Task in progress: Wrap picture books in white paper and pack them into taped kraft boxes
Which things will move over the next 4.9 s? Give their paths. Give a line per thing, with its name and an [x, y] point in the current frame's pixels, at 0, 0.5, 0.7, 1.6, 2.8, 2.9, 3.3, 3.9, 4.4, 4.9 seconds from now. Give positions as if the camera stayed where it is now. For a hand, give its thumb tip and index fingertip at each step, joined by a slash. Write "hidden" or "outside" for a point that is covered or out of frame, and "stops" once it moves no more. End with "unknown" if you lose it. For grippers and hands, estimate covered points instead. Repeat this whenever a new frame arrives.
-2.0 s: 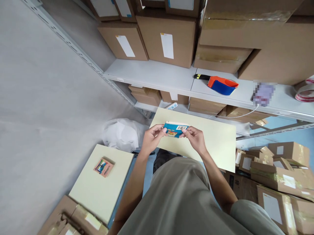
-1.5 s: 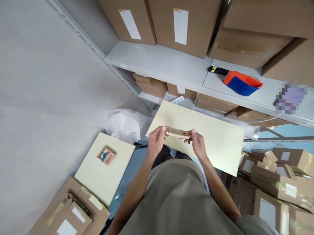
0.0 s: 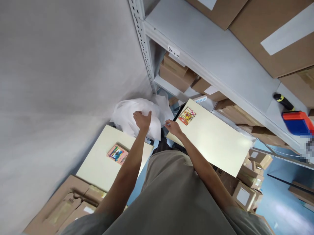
white wrapping paper sheet: hidden [149, 127] [148, 129] [205, 144] [219, 141] stops
left hand: [149, 113]/[142, 111] [142, 117]/[144, 118] [140, 118]/[141, 119] [197, 128]/[197, 127] [203, 143]/[201, 132] [202, 143]/[200, 132] [202, 143]/[201, 131] [198, 142]/[201, 134] [184, 118]/[183, 112] [189, 121]/[185, 124]
right hand: [165, 125]/[164, 123] [151, 120]/[148, 120] [145, 121]/[141, 121] [222, 144]/[220, 143] [228, 143]/[229, 138] [219, 144]/[220, 137] [222, 156]/[225, 150] [223, 157]/[224, 160] [190, 132]/[191, 125] [189, 130]/[190, 124]

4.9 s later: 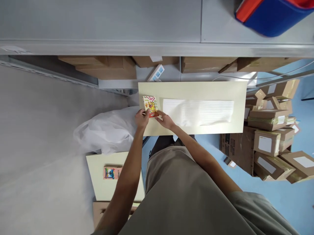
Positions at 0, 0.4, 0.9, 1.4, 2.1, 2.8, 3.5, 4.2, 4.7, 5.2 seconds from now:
small colorful picture book: [151, 106] [201, 111] [212, 109] [208, 108] [208, 111] [209, 107] [207, 109] [207, 109] [198, 111] [194, 110]
white wrapping paper sheet: [198, 112] [198, 112] [198, 112] [199, 111] [201, 111] [192, 109] [192, 111] [190, 109] [184, 110] [180, 108]
left hand: [149, 109]/[148, 114] [199, 115]/[195, 119] [210, 113]/[208, 115] [206, 113]/[204, 116] [205, 116]/[203, 114] [202, 117]/[203, 114] [204, 115]/[205, 113] [209, 119]/[207, 114] [199, 120]/[199, 122] [190, 117]/[187, 115]
right hand: [155, 118]/[156, 110] [207, 114]/[204, 113] [218, 110]/[215, 111] [220, 112]/[218, 111] [226, 117]/[226, 119] [208, 119]/[205, 118] [213, 107]/[213, 108] [212, 111]/[207, 108] [201, 106]/[199, 102] [193, 106]/[192, 102]

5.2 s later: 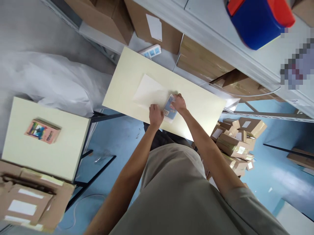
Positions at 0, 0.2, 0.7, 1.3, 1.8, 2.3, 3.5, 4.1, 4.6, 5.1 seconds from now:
small colorful picture book: [171, 107] [170, 107] [174, 108] [163, 98] [159, 99] [160, 99] [136, 78] [128, 67] [129, 71] [129, 71]
white wrapping paper sheet: [156, 97] [156, 97] [160, 99] [154, 94] [151, 98] [152, 98] [134, 77] [127, 66] [123, 68] [123, 68]
left hand: [163, 111]/[161, 108] [161, 111]/[165, 107] [161, 112]/[167, 109] [146, 105]/[154, 104] [137, 97]/[139, 91] [140, 97]/[139, 99] [129, 79]/[130, 81] [128, 86]/[132, 83] [91, 129]/[95, 129] [56, 206]/[63, 202]
right hand: [172, 102]/[172, 98] [172, 103]/[172, 97] [173, 113]/[177, 113] [156, 106]/[157, 105] [152, 104]/[159, 103] [152, 101]/[166, 100] [140, 81]/[141, 78] [128, 78]/[131, 78] [111, 123]/[113, 122] [81, 179]/[88, 173]

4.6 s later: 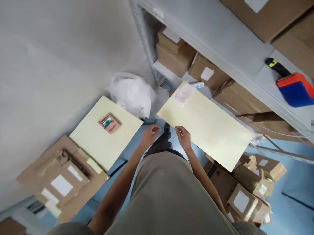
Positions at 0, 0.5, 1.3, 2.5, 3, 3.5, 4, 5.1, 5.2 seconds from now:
small kraft box with white labels: [63, 181] [63, 181] [67, 182] [128, 174] [197, 161] [219, 136] [219, 129] [225, 133] [224, 133]
left hand: [160, 129]/[160, 130] [116, 186]/[117, 185] [80, 193]/[72, 180] [92, 203]/[99, 187] [185, 161]/[180, 147] [204, 127]/[205, 120] [208, 119]/[207, 117] [227, 128]/[216, 122] [227, 127]/[215, 122]
right hand: [176, 128]/[174, 128] [144, 167]/[144, 164] [88, 208]/[96, 199] [160, 180]/[166, 165] [221, 177]/[219, 169] [234, 155]/[233, 150] [234, 142]/[229, 138] [240, 139]/[236, 136] [240, 139]/[236, 136]

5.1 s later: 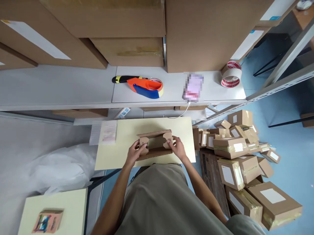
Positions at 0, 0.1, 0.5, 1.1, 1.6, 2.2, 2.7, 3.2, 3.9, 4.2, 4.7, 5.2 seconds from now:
small kraft box with white labels: [155, 144] [155, 145] [157, 141] [153, 139] [151, 142] [151, 143] [152, 142] [151, 143] [124, 149] stops
orange and blue tape dispenser: [146, 87] [146, 87] [146, 87] [146, 87] [146, 87] [146, 87] [146, 87] [146, 87] [146, 87] [148, 87] [135, 121] [131, 145]
left hand: [146, 143]/[144, 140] [147, 142]/[144, 140] [142, 145]/[141, 136] [145, 146]/[141, 137] [141, 144]/[136, 133] [137, 144]/[141, 141] [137, 144]/[140, 138] [136, 144]/[139, 139] [123, 119]/[129, 114] [116, 108]/[121, 102] [125, 138]/[127, 135] [121, 159]/[122, 156]
right hand: [168, 140]/[170, 137] [168, 140]/[170, 136] [170, 138]/[171, 136] [165, 143]/[166, 137] [165, 142]/[170, 132] [164, 143]/[165, 140] [164, 141]/[166, 139] [165, 142]/[166, 140] [145, 111]/[147, 99] [145, 93]/[150, 84] [129, 133]/[141, 127] [122, 155]/[134, 145]

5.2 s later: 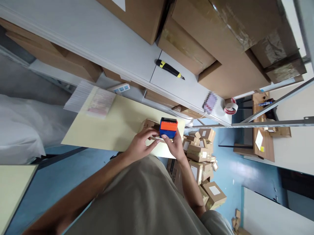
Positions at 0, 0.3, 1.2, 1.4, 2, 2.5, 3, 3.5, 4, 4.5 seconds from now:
small kraft box with white labels: [150, 128] [150, 128] [150, 128] [150, 128] [147, 129] [147, 129] [148, 129] [150, 130] [149, 131] [156, 134]
orange and blue tape dispenser: [168, 128] [161, 134] [148, 148] [148, 150] [161, 134] [157, 130] [155, 129] [152, 129] [150, 131] [174, 138]
left hand: [159, 138]/[160, 135] [151, 136]/[151, 122] [141, 133]/[141, 137] [141, 137]/[140, 141] [135, 123]/[137, 127] [136, 122]/[137, 125] [140, 123]/[140, 127] [142, 125]/[138, 122] [149, 135]/[151, 127] [147, 136]/[148, 128]
right hand: [162, 135]/[166, 129] [157, 143]/[163, 133] [146, 153]/[157, 150] [146, 152]/[158, 155] [152, 132]/[170, 141] [147, 126]/[166, 136] [146, 126]/[163, 135] [143, 126]/[161, 135] [141, 130]/[157, 136] [166, 137]/[180, 142]

